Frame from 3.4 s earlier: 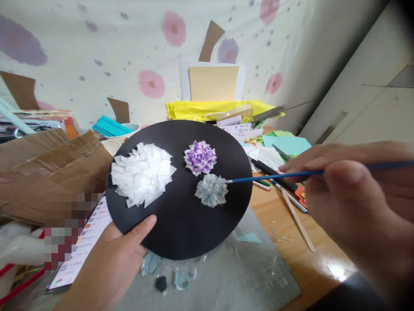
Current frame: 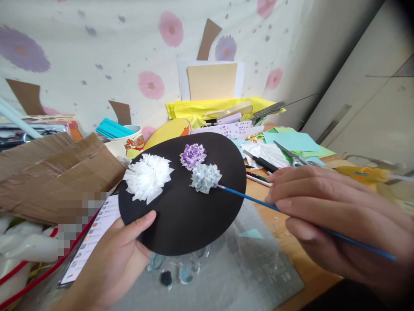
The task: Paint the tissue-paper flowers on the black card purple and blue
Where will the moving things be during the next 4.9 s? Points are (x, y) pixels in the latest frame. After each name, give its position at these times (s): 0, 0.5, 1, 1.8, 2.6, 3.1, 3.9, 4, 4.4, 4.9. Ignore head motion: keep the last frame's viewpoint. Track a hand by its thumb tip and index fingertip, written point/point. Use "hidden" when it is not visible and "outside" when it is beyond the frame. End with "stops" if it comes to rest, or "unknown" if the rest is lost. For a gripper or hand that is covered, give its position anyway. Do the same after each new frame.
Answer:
round black card with tissue-paper flowers: (182, 194) (183, 192) (185, 192) (185, 191) (185, 194) (183, 195) (169, 180) (161, 169) (166, 169) (167, 169)
thin blue paintbrush: (285, 212) (305, 197) (304, 177) (302, 154) (298, 156) (302, 157) (284, 187) (282, 190) (220, 243) (216, 241)
left hand: (156, 211)/(144, 184) (157, 207)/(144, 185) (156, 212)/(141, 183) (156, 212)/(140, 184) (155, 213)/(134, 185) (154, 215)/(126, 185) (153, 201)/(132, 173) (148, 198)/(129, 173) (150, 199)/(143, 177) (150, 202)/(143, 179)
right hand: (281, 224)/(278, 221) (294, 212)/(292, 204) unknown

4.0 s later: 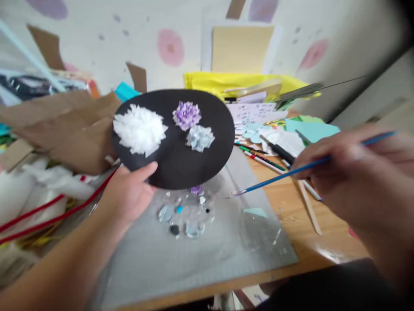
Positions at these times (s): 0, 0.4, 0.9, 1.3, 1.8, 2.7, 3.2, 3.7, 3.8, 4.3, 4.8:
round black card with tissue-paper flowers: (174, 139) (179, 139) (180, 140) (182, 149) (188, 156) (189, 158) (190, 157) (192, 160) (192, 160) (194, 163) (195, 164)
thin blue paintbrush: (307, 167) (227, 211) (222, 210) (311, 135) (329, 132) (343, 139) (359, 138) (349, 130) (338, 135) (343, 138) (348, 132)
left hand: (161, 164)/(144, 139) (163, 165)/(156, 145) (163, 167)/(156, 146) (159, 165)/(143, 142) (164, 175)/(130, 142) (160, 172)/(147, 147) (160, 172)/(150, 147) stops
right hand: (304, 159)/(301, 169) (231, 208)/(231, 209) (229, 197)/(233, 200) (351, 113)/(346, 126) (358, 117)/(351, 127) (372, 125)/(364, 132) (384, 120)/(376, 131) (380, 117)/(380, 123) (362, 122)/(358, 132) (371, 117)/(362, 129) (387, 109)/(379, 122)

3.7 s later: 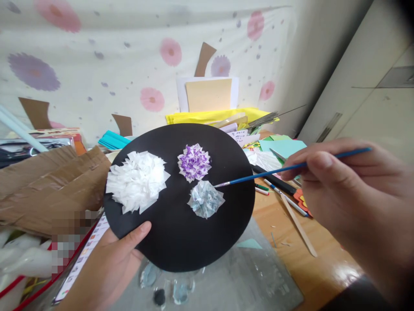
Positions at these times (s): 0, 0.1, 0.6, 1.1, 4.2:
round black card with tissue-paper flowers: (179, 197) (180, 197) (182, 199) (183, 201) (153, 174)
thin blue paintbrush: (288, 168) (283, 172) (286, 175) (288, 170) (217, 249)
right hand: (303, 158)/(303, 164) (295, 162)/(293, 170) (298, 158)/(295, 168) (305, 153)/(303, 162) (222, 245)/(225, 246)

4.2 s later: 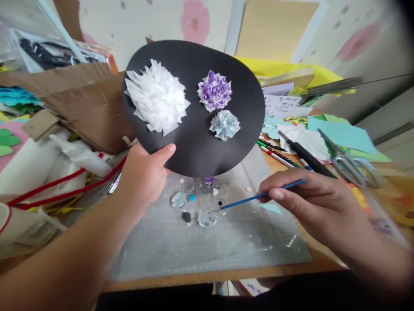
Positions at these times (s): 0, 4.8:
round black card with tissue-paper flowers: (194, 109) (208, 139)
thin blue paintbrush: (257, 196) (339, 196)
right hand: (267, 193)/(266, 196) (351, 208)/(337, 210)

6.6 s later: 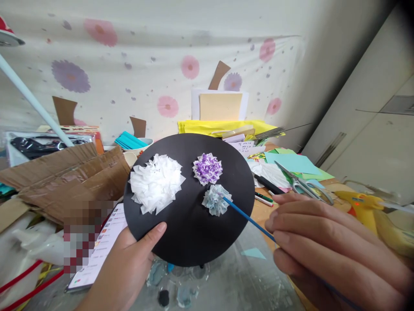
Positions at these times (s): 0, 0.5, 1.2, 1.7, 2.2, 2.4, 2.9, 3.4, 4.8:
thin blue paintbrush: (275, 239) (293, 245) (284, 248) (295, 246) (305, 244) (301, 247) (311, 247) (298, 242) (315, 226)
right hand: (283, 251)/(279, 250) (300, 254)/(297, 251) (289, 258)/(288, 264) unknown

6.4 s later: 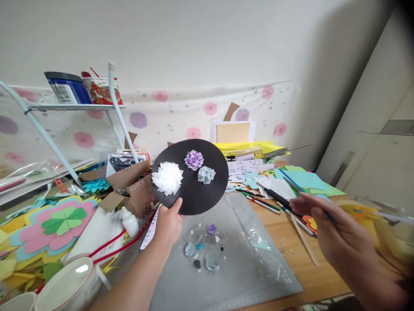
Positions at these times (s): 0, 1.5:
thin blue paintbrush: (310, 196) (316, 164)
right hand: (309, 209)/(298, 198) (317, 164)/(321, 169)

